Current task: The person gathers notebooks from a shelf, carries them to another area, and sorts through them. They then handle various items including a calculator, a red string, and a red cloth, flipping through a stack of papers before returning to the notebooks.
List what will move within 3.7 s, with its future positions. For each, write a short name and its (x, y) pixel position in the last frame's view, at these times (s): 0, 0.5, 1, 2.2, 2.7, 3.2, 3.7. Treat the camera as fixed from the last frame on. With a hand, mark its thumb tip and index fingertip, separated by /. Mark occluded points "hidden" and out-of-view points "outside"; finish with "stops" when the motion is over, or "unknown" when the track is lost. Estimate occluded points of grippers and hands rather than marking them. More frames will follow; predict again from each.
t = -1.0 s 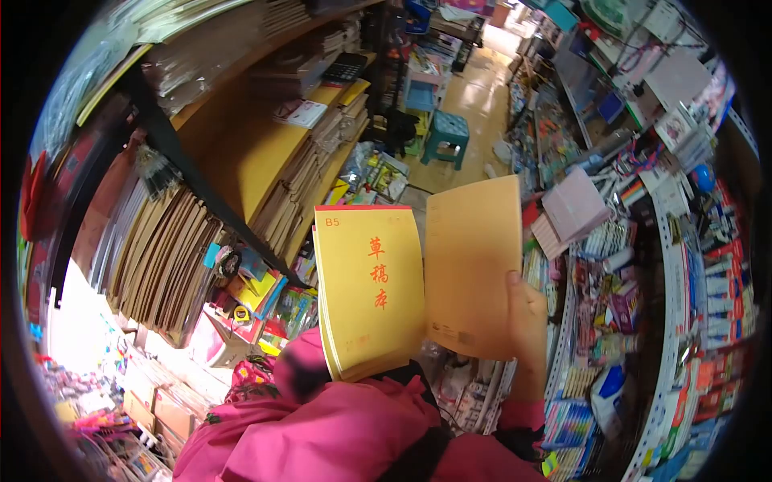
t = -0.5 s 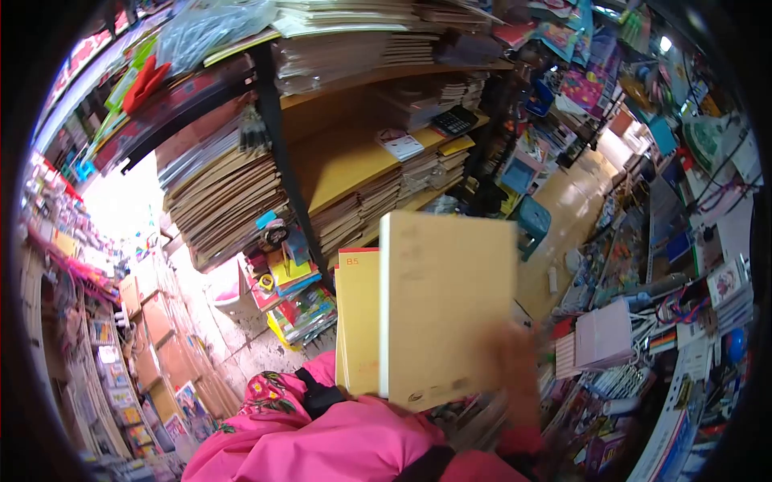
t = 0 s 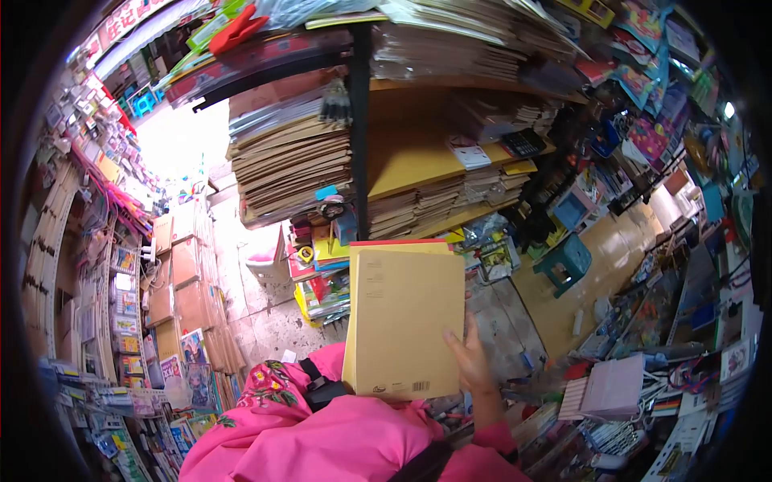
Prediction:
yellow notepad with red lettering: (352, 316) (288, 330) hidden hidden hidden (394, 171) (399, 161)
brown kraft notebook: (410, 323) (355, 305) (290, 334) (393, 287) (435, 164) (374, 158) (460, 138)
left hand: (337, 291)/(370, 315) (301, 238)/(322, 256) (262, 323)/(280, 316) (362, 279)/(372, 266) (339, 276)/(348, 273) (340, 320)/(344, 321) (353, 296)/(357, 296)
right hand: (452, 328)/(454, 313) (393, 312)/(384, 310) (310, 320)/(309, 315) (422, 303)/(421, 294) (454, 164)/(455, 155) (391, 157)/(396, 148) (472, 131)/(471, 122)

